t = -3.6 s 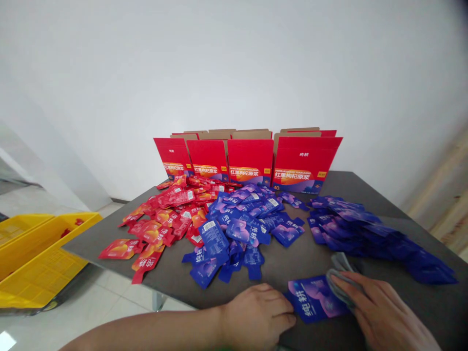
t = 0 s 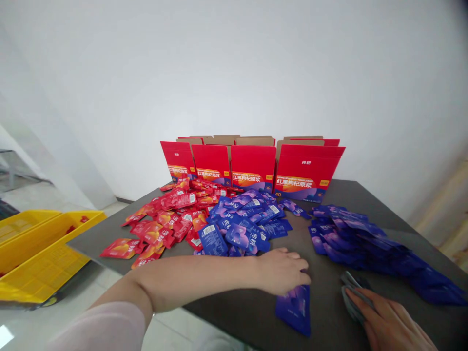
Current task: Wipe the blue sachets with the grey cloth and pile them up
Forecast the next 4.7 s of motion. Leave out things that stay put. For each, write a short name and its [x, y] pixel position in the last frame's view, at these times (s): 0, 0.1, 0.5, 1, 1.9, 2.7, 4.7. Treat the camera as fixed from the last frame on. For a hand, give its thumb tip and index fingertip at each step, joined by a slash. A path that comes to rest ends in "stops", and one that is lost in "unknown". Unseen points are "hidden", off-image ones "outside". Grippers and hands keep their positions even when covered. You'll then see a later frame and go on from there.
grey cloth: hidden [354, 295] [360, 290] [344, 282] [330, 295] [318, 290] [340, 291]
blue sachet: [294, 304] [294, 305] [320, 292] [316, 289] [311, 294] [304, 300] [330, 210]
left hand: [296, 291]/[307, 288] [292, 290]/[311, 290] [306, 327]/[299, 298] [299, 325]/[300, 302] [309, 308]/[303, 284] [309, 311]/[319, 308] [331, 220]/[330, 213]

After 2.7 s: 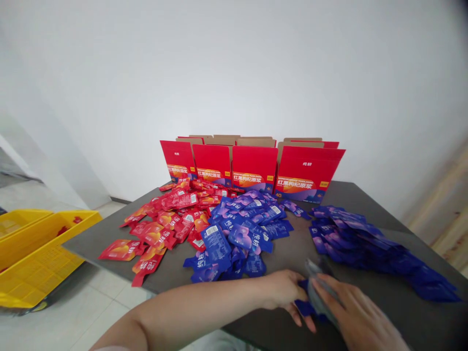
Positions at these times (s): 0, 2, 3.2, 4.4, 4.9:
grey cloth: [320, 290] [342, 290] [343, 289] [321, 302] [326, 295]
blue sachet: [309, 299] [329, 211] hidden hidden hidden
left hand: [313, 310]/[322, 308] [331, 221]/[329, 213] [311, 282]/[330, 287] [293, 319]/[291, 297] [290, 307]/[289, 300]
right hand: [347, 314]/[314, 286] [360, 305]/[337, 280] [353, 305]/[334, 281] [346, 320]/[310, 295] [347, 314]/[316, 289]

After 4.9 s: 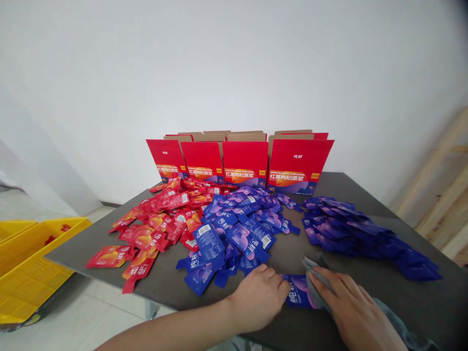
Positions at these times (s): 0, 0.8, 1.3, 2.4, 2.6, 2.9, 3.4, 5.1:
grey cloth: [319, 284] [307, 289] [318, 286] hidden hidden [331, 274] [338, 276] [343, 281]
blue sachet: [301, 292] [295, 291] [303, 291] [324, 202] hidden hidden hidden hidden
blue sachet: hidden hidden hidden hidden hidden [299, 231] [301, 295] [308, 301]
left hand: [285, 299]/[284, 292] [290, 296]/[296, 297] [287, 303]/[298, 305] [316, 203]/[317, 200] [299, 206]/[298, 199] [294, 228]/[299, 228] [281, 298]/[295, 290] [287, 314]/[289, 294]
right hand: [339, 300]/[309, 279] [330, 303]/[298, 283] [346, 292]/[313, 274] unknown

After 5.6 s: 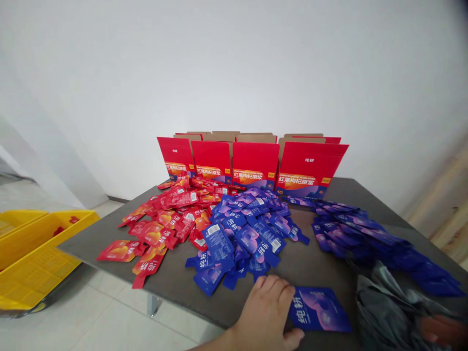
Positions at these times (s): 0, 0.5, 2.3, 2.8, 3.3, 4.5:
grey cloth: [360, 299] [361, 307] hidden hidden [373, 301] [371, 307]
blue sachet: [318, 308] [313, 308] [346, 300] [331, 303] [358, 218] hidden
blue sachet: [290, 228] [290, 228] [290, 228] [290, 228] hidden [320, 295]
left hand: [306, 337]/[297, 294] [304, 336]/[293, 290] [337, 310]/[325, 297] [320, 281]/[327, 290] [339, 210]/[349, 210] [306, 314]/[317, 294]

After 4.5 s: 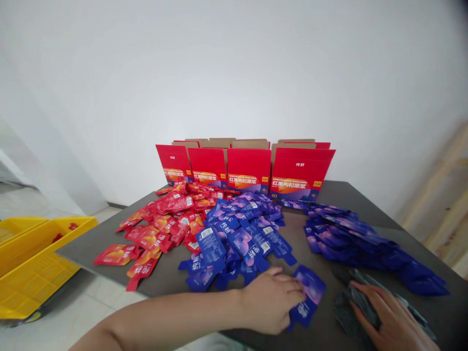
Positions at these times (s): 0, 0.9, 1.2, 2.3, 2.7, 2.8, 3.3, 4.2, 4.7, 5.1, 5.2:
grey cloth: [361, 308] [349, 301] [345, 314] [352, 317] [359, 303] [369, 304] [367, 307] [344, 309] [349, 306] stops
blue sachet: [306, 294] [310, 314] [303, 321] [309, 316] [315, 312] [316, 320] [307, 297] [302, 304] [355, 215] [337, 214] [337, 214]
left hand: [296, 315]/[306, 295] outside/[297, 337] outside/[298, 338] outside/[304, 308] [300, 339]/[311, 303] [299, 333]/[312, 307] [296, 303]/[304, 299] [293, 313]/[307, 301] [343, 222]/[341, 219] [312, 209]/[327, 209] [296, 227]/[302, 226]
right hand: [352, 306]/[350, 284] [334, 294]/[334, 279] [300, 299]/[296, 284] [323, 315]/[322, 292] [349, 296]/[349, 283] [356, 295]/[357, 281] [352, 299]/[351, 280] [325, 303]/[322, 282] [335, 299]/[334, 281] stops

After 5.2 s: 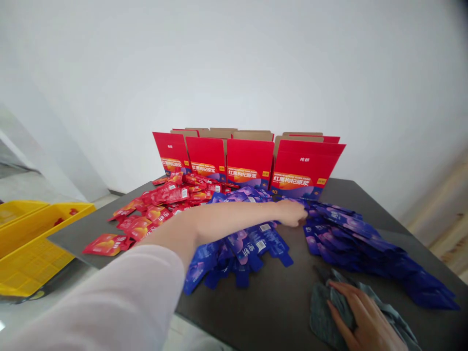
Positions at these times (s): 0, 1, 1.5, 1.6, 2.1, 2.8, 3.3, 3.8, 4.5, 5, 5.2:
grey cloth: [345, 311] [321, 320] [335, 305] [344, 304] [328, 310] [338, 295] [345, 290] [330, 307] [331, 301] stops
blue sachet: [278, 247] [283, 307] [293, 310] [295, 309] [282, 314] [302, 306] [295, 281] [287, 311] hidden hidden hidden
left hand: [295, 226]/[302, 225] outside/[277, 346] outside outside/[277, 350] outside/[276, 348] [291, 318]/[300, 292] [283, 296]/[290, 289] [283, 329]/[307, 312] unknown
right hand: [331, 306]/[330, 285] [296, 312]/[294, 286] [316, 298]/[316, 277] [330, 297]/[330, 277] [286, 289]/[286, 280] [326, 287]/[325, 273] [339, 277]/[342, 267] [299, 287]/[299, 276] [312, 287]/[312, 275] stops

